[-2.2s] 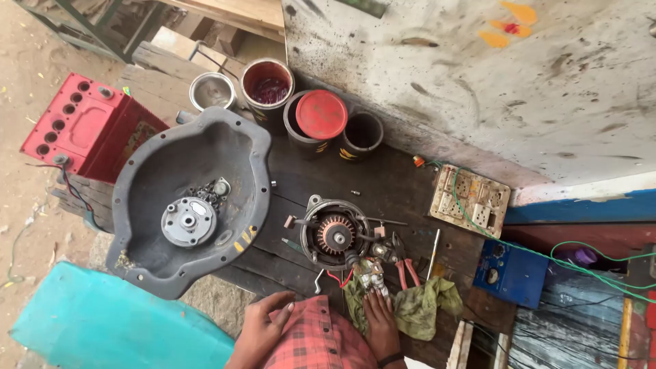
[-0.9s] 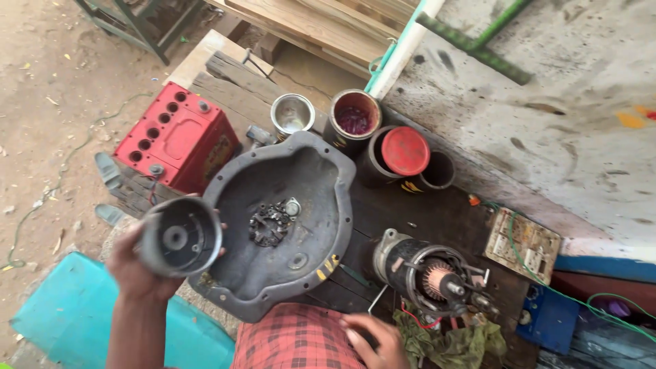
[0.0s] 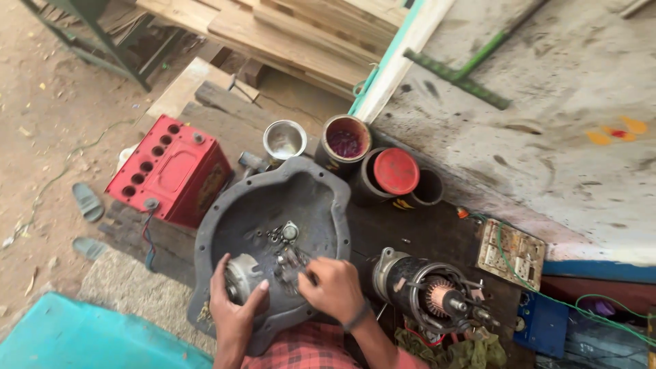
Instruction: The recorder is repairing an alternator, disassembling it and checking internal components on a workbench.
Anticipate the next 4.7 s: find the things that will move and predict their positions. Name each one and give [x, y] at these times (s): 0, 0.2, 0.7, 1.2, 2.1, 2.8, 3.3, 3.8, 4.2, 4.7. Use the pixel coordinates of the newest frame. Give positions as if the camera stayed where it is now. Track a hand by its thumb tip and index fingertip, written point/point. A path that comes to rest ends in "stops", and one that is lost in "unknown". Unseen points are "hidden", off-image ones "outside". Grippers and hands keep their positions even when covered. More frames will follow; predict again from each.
silver round end cover: [244, 279] [262, 272] [270, 251] stops
ring-shaped brush holder plate: [291, 269] [325, 300] [338, 311] [385, 330] outside [480, 334] [488, 309] [505, 316] [500, 313] [447, 282]
left hand: [265, 283]/[227, 256] [285, 286]/[256, 248] [318, 283]/[334, 268] [360, 330]/[380, 308] outside/[410, 331] [443, 348]/[448, 281] [450, 339]/[464, 274] [455, 332]/[460, 270] [451, 312]/[453, 267] [417, 303]/[415, 260]
right hand: [300, 274]/[311, 277] [335, 302]/[333, 307] [360, 292]/[340, 293] [373, 334]/[372, 305] outside/[445, 350] [476, 325]/[467, 304] [486, 295]/[465, 264] [556, 334]/[527, 276] [547, 344]/[554, 284] [482, 357]/[496, 341]

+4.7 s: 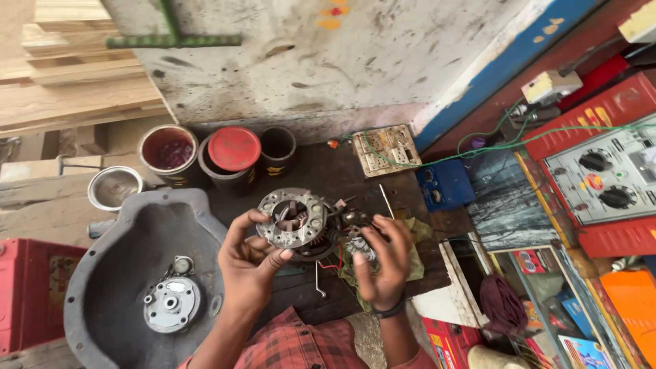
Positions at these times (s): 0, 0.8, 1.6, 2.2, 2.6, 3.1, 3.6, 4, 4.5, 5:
ring-shaped brush holder plate: [290, 217] [248, 223] [303, 221] [309, 228] [317, 227] [315, 229] [317, 226] [316, 228] stops
left hand: [288, 250]/[264, 219] [240, 251]/[225, 222] [310, 248]/[291, 229] [315, 259]/[286, 220] [283, 251]/[266, 219] [308, 219]/[304, 203] [310, 220]/[296, 203] [314, 225]/[305, 204] [311, 218]/[305, 207] [313, 224]/[303, 214]
right hand: [361, 249]/[366, 228] [363, 194]/[358, 189] [344, 224]/[344, 218] [332, 229]/[327, 238] [340, 231]/[334, 231] [337, 232]/[336, 230] [322, 229]/[338, 229] [313, 255]/[324, 233] [328, 251]/[321, 226] [339, 248]/[324, 227]

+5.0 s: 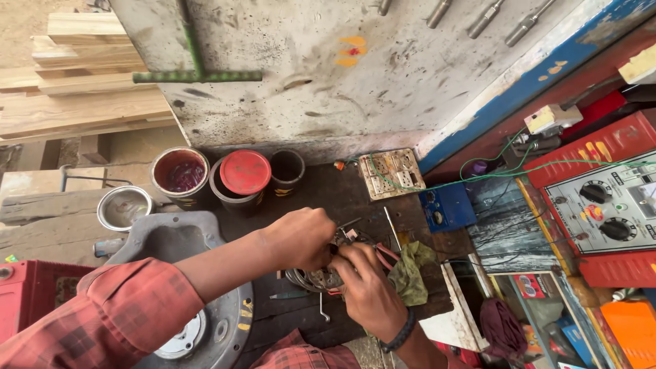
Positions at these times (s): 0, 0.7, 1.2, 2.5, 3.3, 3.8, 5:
ring-shaped brush holder plate: [326, 264] [336, 260] [328, 260] [339, 254] [330, 256] stops
alternator motor body with copper armature: [313, 271] [313, 271] [313, 271] [313, 271] [313, 271] [313, 271] [326, 263]
right hand: [349, 282]/[334, 261] [347, 283]/[336, 267] [340, 291]/[335, 267] [355, 287]/[336, 264] [334, 292]/[332, 275] [342, 287]/[332, 270] [347, 289]/[358, 272]

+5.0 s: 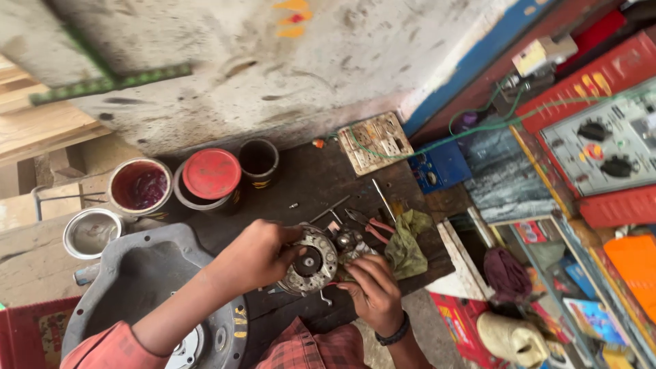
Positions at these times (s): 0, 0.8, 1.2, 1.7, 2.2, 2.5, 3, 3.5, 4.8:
ring-shaped brush holder plate: [309, 260] [340, 263] [342, 258] [339, 248] [331, 249] [331, 249] [323, 262] [325, 248] [335, 248]
alternator motor body with copper armature: [309, 264] [343, 265] [345, 259] [340, 250] [331, 249] [331, 249] [325, 261] [328, 249] [345, 249]
left hand: [300, 253]/[297, 247] [341, 290]/[350, 240] [339, 292]/[355, 239] [337, 281]/[349, 228] [344, 275]/[287, 217] [353, 276]/[271, 256] [349, 280]/[280, 276] [321, 282]/[286, 230] [342, 265]/[326, 240]
right hand: [341, 281]/[349, 263] [349, 268]/[352, 256] [353, 269]/[354, 256] [346, 267]/[350, 251] [374, 232]/[369, 220] [346, 217]/[324, 215] [333, 209]/[296, 234] [353, 232]/[315, 220] [359, 239]/[357, 239]

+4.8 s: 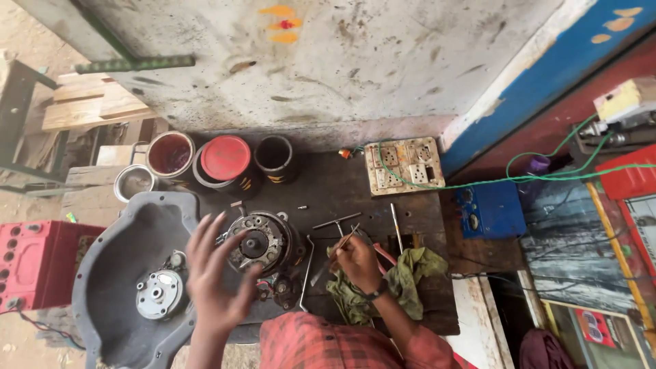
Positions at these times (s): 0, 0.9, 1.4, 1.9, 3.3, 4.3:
ring-shaped brush holder plate: [253, 243] [268, 248] [269, 250] [271, 247] [268, 246] [265, 247]
alternator motor body with copper armature: [263, 248] [276, 258] [279, 262] [281, 258] [278, 250] [273, 246]
thin metal pick tool: [335, 254] [309, 271] [306, 265] [303, 249] [302, 256] [306, 261]
left hand: [259, 263]/[241, 232] [265, 277]/[276, 214] [281, 272]/[276, 216] [278, 274]/[277, 212] [275, 267]/[280, 211] [279, 274]/[277, 215]
right hand: [338, 249]/[338, 249] [324, 280]/[312, 267] [306, 268]/[304, 260] [310, 250]/[305, 247] [298, 250]/[303, 257] [302, 247]/[308, 257]

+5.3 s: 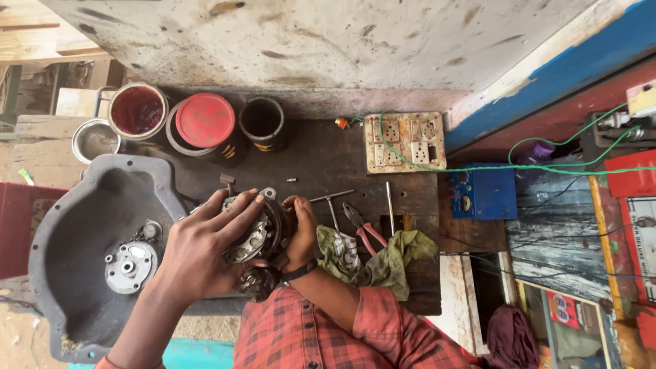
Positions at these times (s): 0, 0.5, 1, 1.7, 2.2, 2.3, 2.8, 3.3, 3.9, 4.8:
ring-shaped brush holder plate: [246, 232] [245, 231] [242, 231] [243, 233] [240, 233] [242, 235] [242, 234] [234, 237] [230, 238] [223, 234]
alternator motor body with copper armature: [255, 232] [253, 233] [251, 233] [254, 236] [251, 237] [253, 238] [249, 238] [239, 240] [233, 242] [223, 238]
thin metal pick tool: hidden hidden hidden [286, 269] [274, 259] [272, 259] [271, 270] [252, 285] [251, 288] [232, 289]
left hand: [261, 264]/[260, 198] [257, 255]/[260, 199] [254, 254]/[255, 195] [260, 256]/[255, 197] [265, 266]/[254, 197] [265, 267]/[254, 198] [261, 262]/[240, 192] [252, 262]/[238, 193] [244, 265]/[237, 197] [228, 263]/[234, 195]
right hand: [300, 201]/[285, 206] [296, 193]/[275, 200] [304, 212]/[285, 211] [284, 250]/[277, 252] [286, 262]/[285, 276] [287, 263]/[286, 279] [280, 296]/[279, 281] [244, 307]/[245, 267] [240, 306]/[238, 305] [210, 304]/[234, 267]

